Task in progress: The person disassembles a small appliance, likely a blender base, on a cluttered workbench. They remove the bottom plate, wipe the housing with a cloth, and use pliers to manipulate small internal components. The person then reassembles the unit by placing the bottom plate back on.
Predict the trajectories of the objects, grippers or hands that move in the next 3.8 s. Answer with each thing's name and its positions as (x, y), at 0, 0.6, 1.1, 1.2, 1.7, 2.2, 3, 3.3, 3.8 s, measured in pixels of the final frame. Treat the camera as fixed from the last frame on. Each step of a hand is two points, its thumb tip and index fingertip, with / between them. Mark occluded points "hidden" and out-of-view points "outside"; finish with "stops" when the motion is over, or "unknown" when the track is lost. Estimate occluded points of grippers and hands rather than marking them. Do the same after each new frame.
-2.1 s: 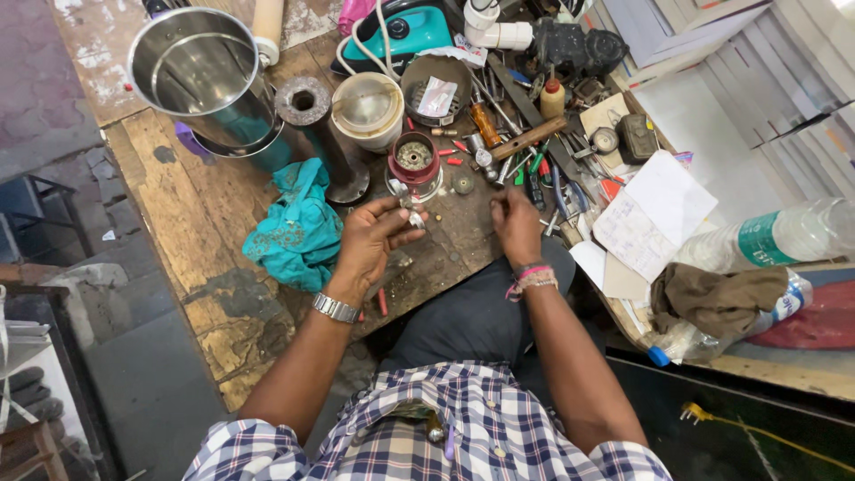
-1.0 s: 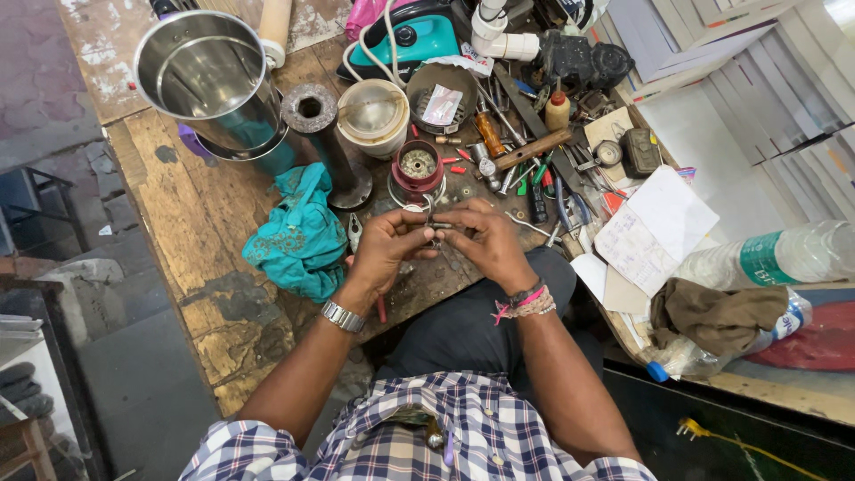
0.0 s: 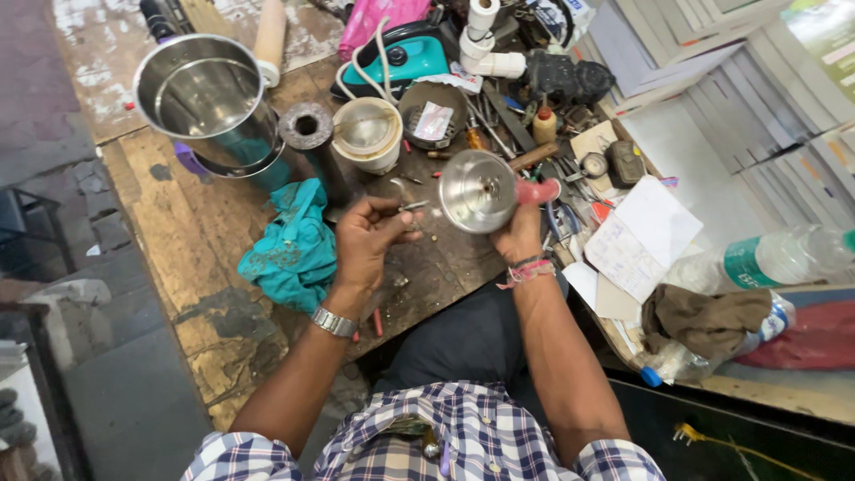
steel mixer jar with red base and handle: (478, 191) (436, 215) (419, 218) (409, 227) (399, 240) (400, 237) (396, 262) stops
small metal blade with shaft: (409, 207) (435, 211) hidden hidden hidden hidden (390, 218) (367, 220) hidden
left hand: (407, 215)/(401, 204) (434, 223)/(428, 211) (406, 220)/(413, 207) (397, 219)/(411, 208) (407, 243)/(416, 210) (385, 220)/(405, 207) (379, 212)/(382, 201) (378, 216)/(378, 207) (376, 191)/(378, 187)
right hand: (515, 171)/(496, 164) (478, 195)/(454, 198) (449, 223)/(460, 172) (435, 240)/(460, 166) (412, 261)/(438, 175) (412, 257)/(443, 173) (398, 280)/(406, 228) (433, 246)/(436, 232) (441, 255)/(439, 247)

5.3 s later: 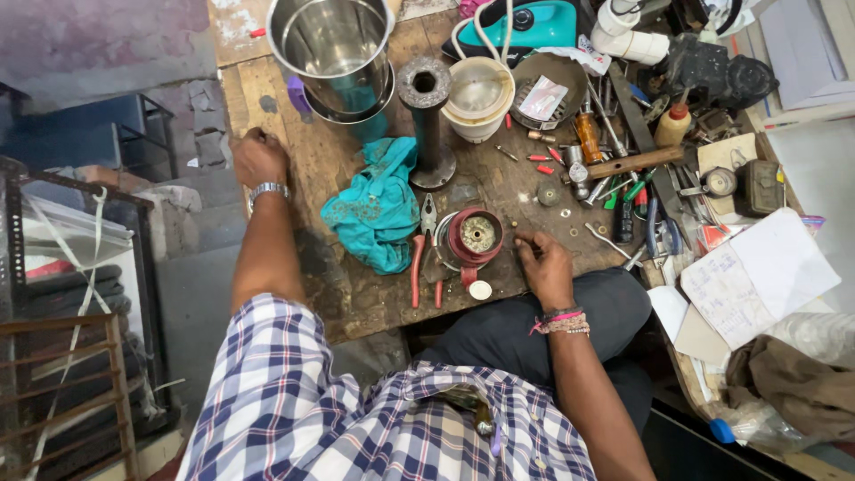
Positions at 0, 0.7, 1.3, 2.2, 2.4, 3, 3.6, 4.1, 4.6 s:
steel mixer jar with red base and handle: (470, 239) (470, 239) (470, 239) (468, 246) (480, 243) (553, 236) (537, 229) (550, 237) (536, 231)
small metal blade with shaft: hidden (297, 176) (336, 165) (452, 198) (464, 195) (545, 229) (544, 223) (565, 240) (548, 216)
left hand: (267, 130)/(259, 127) (314, 168)/(309, 167) (362, 168)/(358, 162) (444, 185)/(451, 169) (457, 187)/(459, 170) (551, 239)/(548, 218) (546, 234)/(538, 220) (543, 233)/(547, 222) (542, 244)/(535, 245)
right hand: (520, 242)/(520, 234) (510, 254)/(511, 244) (536, 241)/(539, 233) (468, 268)/(487, 222) (500, 250)/(524, 216) (591, 231)/(558, 220) (586, 229)/(559, 221) stops

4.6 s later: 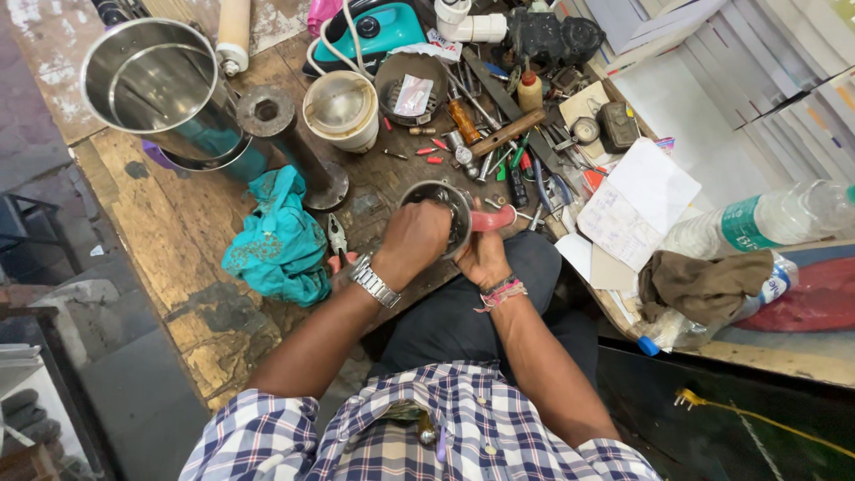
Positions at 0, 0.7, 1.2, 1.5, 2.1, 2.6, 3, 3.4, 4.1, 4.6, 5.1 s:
steel mixer jar with red base and handle: (441, 214) (407, 239) (402, 237) (396, 237) (397, 237) (402, 229) (435, 197) (409, 243) (402, 247) stops
small metal blade with shaft: (441, 196) hidden hidden hidden hidden hidden (365, 207) (363, 174) (380, 165) (424, 188) (426, 199)
left hand: (443, 223)/(438, 226) (356, 225)/(410, 208) (383, 221)/(411, 207) (371, 220)/(402, 207) (368, 222)/(400, 210) (391, 230)/(409, 205) (371, 215)/(376, 203) (362, 183)/(360, 171) (383, 176)/(377, 157) (422, 192)/(424, 177) (427, 209)/(428, 188)
right hand: (478, 197)/(453, 197) (411, 258)/(439, 185) (400, 251)/(431, 182) (392, 255)/(423, 185) (389, 255)/(422, 184) (396, 246)/(436, 179) (446, 207)/(496, 154) (402, 261)/(421, 204) (423, 236)/(437, 200) (432, 196)/(434, 172) (440, 202)/(439, 195)

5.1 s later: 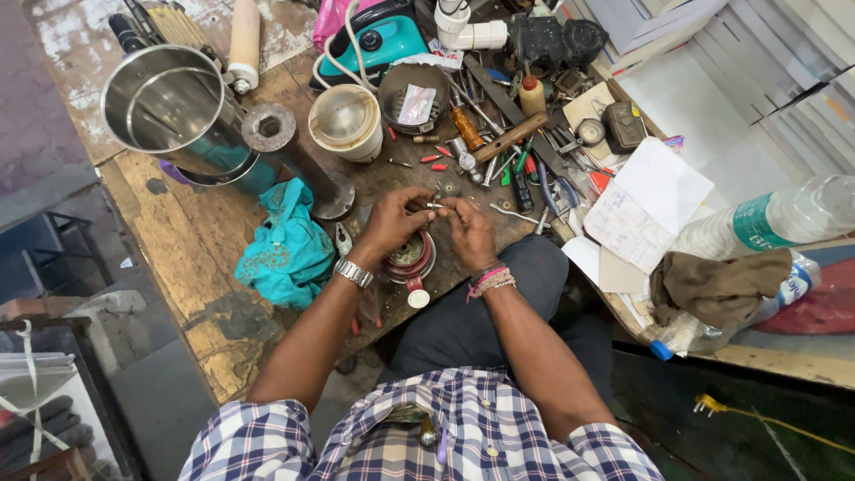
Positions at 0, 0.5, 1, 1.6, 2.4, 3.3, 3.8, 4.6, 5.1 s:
steel mixer jar with red base and handle: (407, 255) (407, 255) (407, 255) (407, 255) (398, 231) (399, 212) stops
small metal blade with shaft: (430, 206) (429, 200) (427, 202) (433, 205) (323, 225) (314, 224) (320, 229) (389, 201) (417, 183)
red-handled pliers: (355, 283) (355, 283) (355, 283) (355, 283) (355, 283) (355, 260) (364, 254) (431, 209) (449, 216)
left hand: (432, 216)/(432, 195) (426, 208)/(425, 190) (421, 209)/(422, 194) (433, 215)/(425, 199) (311, 204)/(318, 206) (299, 204)/(315, 209) (302, 206)/(325, 212) (384, 161)/(401, 189) (346, 208)/(335, 213)
right hand: (444, 209)/(443, 202) (441, 202)/(439, 190) (440, 204)/(437, 193) (442, 203)/(439, 188) (396, 249)/(394, 196) (360, 317)/(370, 284) (373, 288)/(381, 259) (475, 250)/(452, 210) (482, 245)/(461, 214)

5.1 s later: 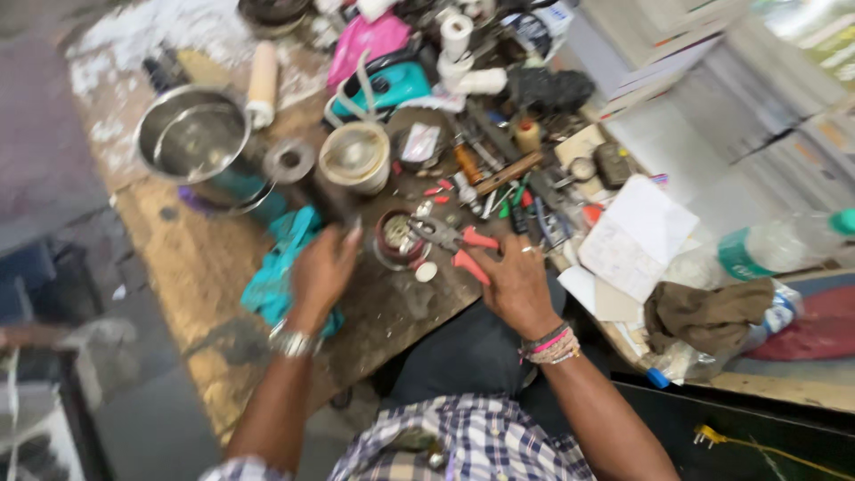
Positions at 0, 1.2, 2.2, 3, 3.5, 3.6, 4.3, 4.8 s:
small metal blade with shaft: (423, 214) hidden hidden (400, 216) (404, 210) (407, 210) (419, 227) (419, 240)
red-handled pliers: (457, 244) (432, 248) (415, 297) (434, 255) (430, 239) (429, 238) (438, 249) (472, 262)
teal cloth: (283, 271) (377, 237) (357, 260) (293, 297) stops
left hand: (354, 237)/(343, 242) (335, 207)/(353, 196) (327, 247)/(312, 232) (393, 201)/(402, 230) (393, 205)/(398, 213) (390, 201)/(401, 218) (407, 213)/(409, 224) (406, 228)/(408, 233)
right hand: (485, 274)/(465, 244) (433, 284)/(418, 258) (396, 317)/(386, 284) (439, 309)/(431, 272) (440, 292)/(432, 254) (441, 289)/(430, 255) (452, 299)/(447, 262) (489, 284)/(492, 265)

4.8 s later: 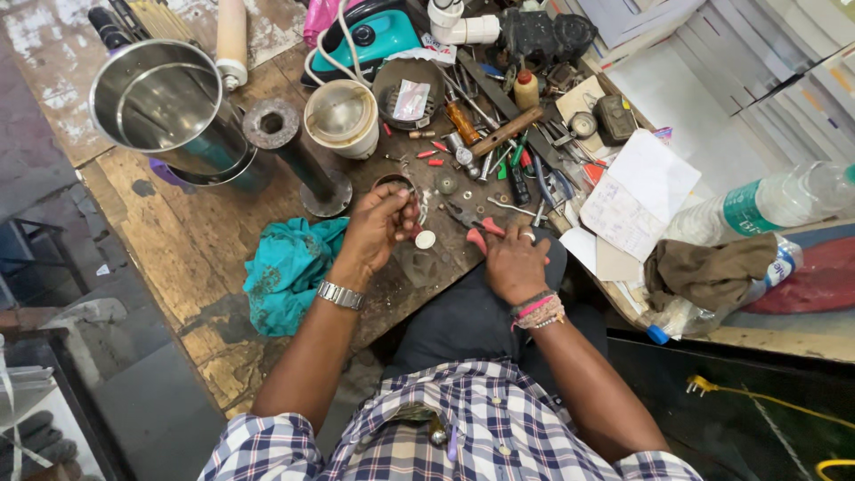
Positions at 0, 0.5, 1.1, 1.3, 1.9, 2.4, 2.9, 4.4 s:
small metal blade with shaft: (418, 206) (417, 193) (428, 200) (436, 203) (433, 200) (440, 196) (437, 162) (451, 177)
red-handled pliers: (476, 227) (439, 232) (426, 252) stops
left hand: (404, 193)/(406, 199) (406, 197)/(410, 202) (426, 206)/(430, 213) (431, 205)/(436, 214) (434, 209)/(432, 205) (434, 206)/(433, 193) (428, 168)/(434, 155) (443, 183)/(442, 174)
right hand: (490, 248)/(493, 228) (447, 270)/(451, 250) (446, 221)/(446, 188) (448, 210)/(442, 193) (463, 198)/(457, 183) (460, 195)/(459, 182) (461, 161)/(460, 153) (471, 172)/(471, 166)

